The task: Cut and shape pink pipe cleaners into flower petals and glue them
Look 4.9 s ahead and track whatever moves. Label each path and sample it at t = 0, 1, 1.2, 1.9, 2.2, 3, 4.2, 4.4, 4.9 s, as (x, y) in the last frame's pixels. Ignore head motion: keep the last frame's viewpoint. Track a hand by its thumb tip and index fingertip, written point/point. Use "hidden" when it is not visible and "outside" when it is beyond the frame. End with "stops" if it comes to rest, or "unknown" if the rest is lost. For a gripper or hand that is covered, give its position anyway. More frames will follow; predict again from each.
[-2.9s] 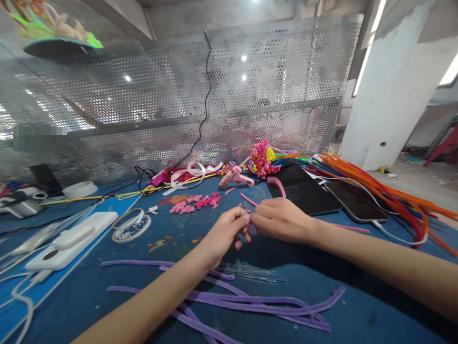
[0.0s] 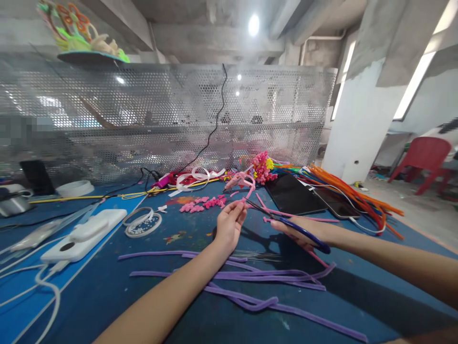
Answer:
blue-handled scissors: (288, 223) (296, 208) (308, 207) (343, 221) stops
bent pink pipe cleaner: (250, 187) (261, 207) (261, 207) (261, 207) (256, 200) (256, 218) (260, 217) stops
small pink pipe cleaner petal: (243, 202) (233, 194) (212, 198) hidden hidden hidden hidden hidden hidden
left hand: (243, 204)/(240, 204) (236, 195)/(235, 195) (216, 196)/(216, 198) (244, 215)/(245, 216) (250, 214)/(255, 210) (246, 203)/(248, 202) (257, 213)/(258, 218) (258, 215)/(258, 219) (259, 217)/(258, 221)
right hand: (272, 226)/(292, 239) (276, 205)/(293, 217) (298, 211)/(317, 214) (300, 217)/(300, 215) (264, 208)/(264, 209) (259, 218)/(261, 222) (259, 218)/(257, 215) (260, 217)/(260, 218) (262, 221)/(264, 224)

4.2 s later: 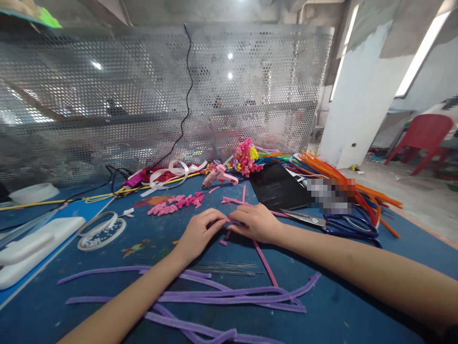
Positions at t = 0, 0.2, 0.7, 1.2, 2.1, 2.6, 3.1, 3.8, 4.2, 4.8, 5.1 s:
bent pink pipe cleaner: (235, 222) (234, 222) (236, 223) (237, 223) (235, 203) (236, 203) (237, 207) (229, 217) (229, 223) (228, 226) (226, 226)
left hand: (227, 220)/(229, 226) (228, 223)/(230, 227) (228, 225)/(230, 229) (228, 226)/(230, 231) (225, 220)/(229, 203) (236, 234)/(232, 202) (238, 238)/(237, 207) (218, 211)/(218, 215) (228, 228)/(224, 222) (230, 235)/(226, 220) (224, 219)/(224, 216)
right hand: (230, 226)/(231, 221) (231, 224)/(234, 224) (235, 228)/(239, 230) (235, 228)/(239, 230) (238, 206)/(237, 201) (240, 205)/(235, 205) (238, 214)/(232, 217) (233, 220)/(230, 221) (233, 221)/(232, 223) (232, 238)/(229, 240) (232, 231)/(226, 232)

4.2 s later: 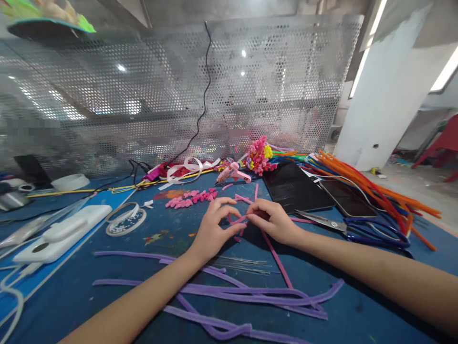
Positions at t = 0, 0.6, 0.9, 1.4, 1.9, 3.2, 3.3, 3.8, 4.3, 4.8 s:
bent pink pipe cleaner: (243, 219) (243, 222) (240, 222) (245, 220) (247, 218) (245, 226) (245, 224) (245, 226) (245, 229) (242, 218)
left hand: (244, 223)/(239, 217) (245, 231)/(241, 216) (240, 215)/(239, 211) (245, 222)/(248, 221) (241, 232)/(250, 223) (243, 222)/(237, 234) (240, 217)/(238, 228) (239, 229)/(238, 229) (240, 232)/(235, 243) (236, 210)/(231, 205)
right hand: (248, 217)/(248, 219) (248, 233)/(244, 235) (248, 226)/(241, 227) (248, 220)/(243, 220) (245, 223)/(248, 228) (251, 233)/(247, 237) (250, 223)/(246, 228) (242, 225)/(251, 231) (254, 243)/(245, 241) (239, 220)/(245, 222)

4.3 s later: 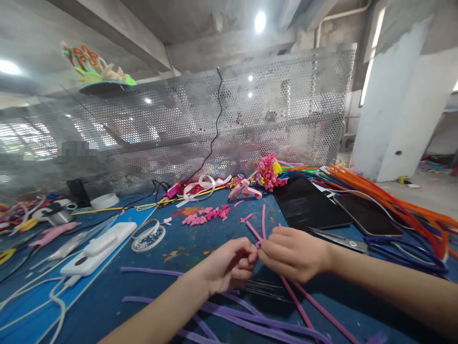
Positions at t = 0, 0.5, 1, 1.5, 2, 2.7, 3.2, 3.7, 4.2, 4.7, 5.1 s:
bent pink pipe cleaner: (258, 246) (255, 235) (258, 239) (263, 245) (267, 243) (259, 240) (259, 246) stops
left hand: (254, 248)/(249, 259) (249, 226)/(244, 221) (250, 229)/(246, 225) (256, 229)/(251, 227) (256, 228)/(248, 222) (250, 227)/(242, 222) (252, 230)/(250, 228) (251, 227)/(244, 222) (249, 230)/(247, 235) (248, 232)/(250, 238) (248, 234)/(248, 238)
right hand: (267, 260)/(259, 258) (253, 236)/(258, 238) (260, 252)/(260, 239) (376, 237)/(375, 212) (372, 231)/(372, 205) (300, 231)/(295, 218) (247, 231)/(252, 234) (251, 228)/(257, 231) (250, 232)/(253, 232) stops

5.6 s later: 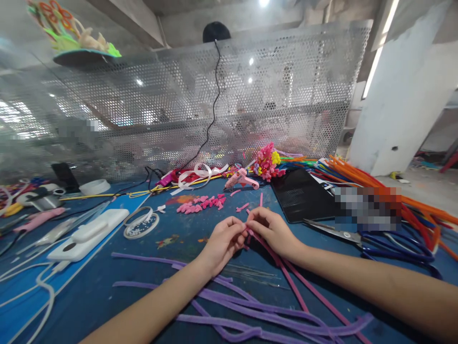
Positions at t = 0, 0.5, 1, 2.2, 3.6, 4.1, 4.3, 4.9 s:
bent pink pipe cleaner: (258, 237) (256, 236) (253, 236) (242, 226) (245, 221) (247, 223) (248, 221) (253, 213)
left hand: (247, 226)/(243, 229) (248, 223)/(249, 220) (247, 222)/(247, 225) (240, 218)/(239, 210) (244, 221)/(244, 229) (249, 224)/(247, 233) (248, 222)/(246, 230) (252, 227)/(249, 235)
right hand: (248, 223)/(249, 226) (249, 218)/(249, 221) (249, 221)/(250, 224) (245, 237)/(236, 240) (246, 228)/(246, 225) (248, 221)/(243, 226) (252, 220)/(248, 223) (259, 208)/(257, 210)

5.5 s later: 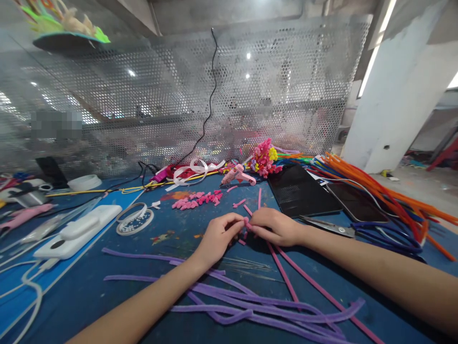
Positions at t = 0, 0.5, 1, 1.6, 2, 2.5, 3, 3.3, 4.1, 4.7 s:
blue-handled scissors: (358, 233) (358, 233) (358, 233) (358, 233) (358, 233) (358, 233) (358, 233) (358, 233) (342, 235) (261, 241)
bent pink pipe cleaner: (248, 225) (246, 222) (246, 225) (245, 224) (250, 233) (251, 228) (248, 233) (252, 236) (241, 212) (239, 211)
left hand: (245, 222)/(246, 224) (246, 230)/(243, 232) (246, 228)/(244, 236) (243, 227)/(239, 237) (242, 230)/(239, 234) (246, 230)/(244, 230) (244, 233)/(235, 249) (252, 242)/(237, 252) (242, 220)/(241, 219) (238, 221)/(240, 220)
right hand: (251, 231)/(254, 236) (251, 232)/(252, 238) (247, 231)/(247, 233) (242, 225)/(251, 231) (248, 230)/(254, 236) (252, 224)/(259, 232) (249, 232)/(256, 240) (262, 253)/(262, 252) (345, 241)/(350, 238) (252, 239)/(284, 255)

